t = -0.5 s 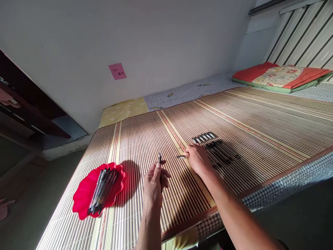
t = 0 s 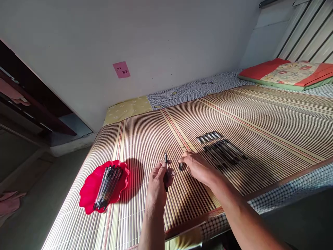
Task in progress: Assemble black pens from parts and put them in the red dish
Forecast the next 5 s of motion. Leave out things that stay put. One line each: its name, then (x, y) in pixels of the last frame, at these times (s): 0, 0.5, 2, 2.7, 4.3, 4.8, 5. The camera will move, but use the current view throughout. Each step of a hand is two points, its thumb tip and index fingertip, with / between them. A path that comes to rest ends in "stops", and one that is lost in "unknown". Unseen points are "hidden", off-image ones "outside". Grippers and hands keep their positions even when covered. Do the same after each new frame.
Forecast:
black pen: (166, 173) (172, 172) (175, 173) (143, 176) (103, 184) (99, 186) (103, 187)
clear and black pen cap: (182, 165) (184, 149) (182, 155) (155, 159) (106, 172) (105, 174) hidden
left hand: (168, 161)/(171, 163) (176, 164)/(175, 167) (176, 171)/(174, 174) (149, 181)/(151, 177) (105, 186)/(104, 191) (102, 187)/(100, 190) unknown
right hand: (187, 162)/(180, 165) (181, 152)/(182, 151) (180, 154)/(178, 150) (173, 158)/(171, 149) (182, 162)/(179, 161) (181, 165)/(178, 164) (179, 165)/(175, 164)

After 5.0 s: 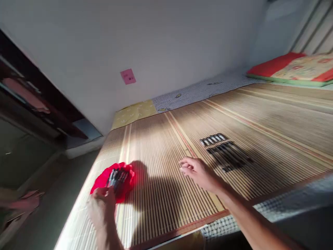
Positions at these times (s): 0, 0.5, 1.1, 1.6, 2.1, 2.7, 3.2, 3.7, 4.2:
black pen barrel: (218, 160) (218, 160) (209, 163) (196, 170) (189, 170) (174, 170) (167, 171) (171, 172) (169, 174)
thin pen refill: hidden hidden hidden (198, 168) (190, 168) (176, 168) (173, 160) (180, 162) (188, 151)
right hand: (181, 168)/(177, 167) (223, 154)/(221, 160) (213, 159)/(213, 164) (203, 164)/(200, 166) (190, 169)/(188, 169) (176, 172)/(178, 174) (169, 162)/(174, 165) (180, 148)/(180, 154) (199, 137)/(196, 139)

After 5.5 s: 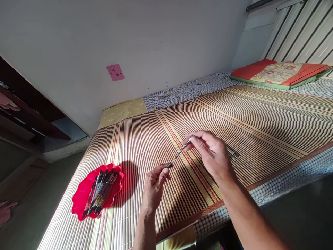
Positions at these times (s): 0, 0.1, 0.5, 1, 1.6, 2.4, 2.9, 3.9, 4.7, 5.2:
black pen barrel: (162, 173) (163, 173) (164, 174) (167, 176) (168, 177) (167, 179) (167, 180) (160, 170) (162, 172) (165, 171)
thin pen refill: (181, 152) (177, 154) (168, 156) hidden hidden hidden hidden hidden hidden hidden
clear and black pen cap: (193, 140) (193, 140) (193, 140) (193, 140) (193, 140) (193, 140) (193, 140) (189, 140) (180, 146) (171, 148)
left hand: (168, 168)/(173, 166) (169, 168)/(173, 166) (167, 165)/(173, 167) (169, 166)/(176, 170) (169, 166)/(176, 170) (168, 165)/(176, 171) (170, 167)/(173, 173) (162, 162)/(165, 167) (165, 164)/(168, 167) (168, 165)/(170, 167)
right hand: (190, 137)/(185, 138) (184, 143)/(179, 144) (171, 151)/(166, 153) (167, 155)/(169, 159) (168, 156)/(169, 158) (168, 156)/(169, 158) (165, 156)/(167, 160) (188, 147)/(187, 148) (177, 149)/(178, 147) (170, 148)/(171, 150)

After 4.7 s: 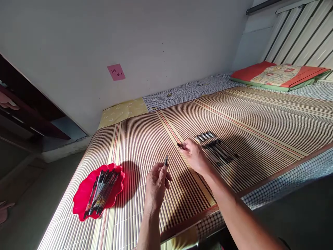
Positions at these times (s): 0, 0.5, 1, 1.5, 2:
black pen barrel: (164, 172) (167, 171) (166, 171) (162, 173) (88, 192)
clear and black pen cap: (182, 146) (174, 148) (169, 156) (166, 161) (88, 178)
left hand: (167, 164)/(170, 167) (170, 165)/(172, 168) (169, 164)/(171, 170) (165, 167)/(165, 172) (93, 183)/(90, 188)
right hand: (179, 149)/(180, 147) (173, 148)/(173, 150) (166, 159)/(168, 158) (162, 164)/(166, 168) (158, 164)/(160, 164)

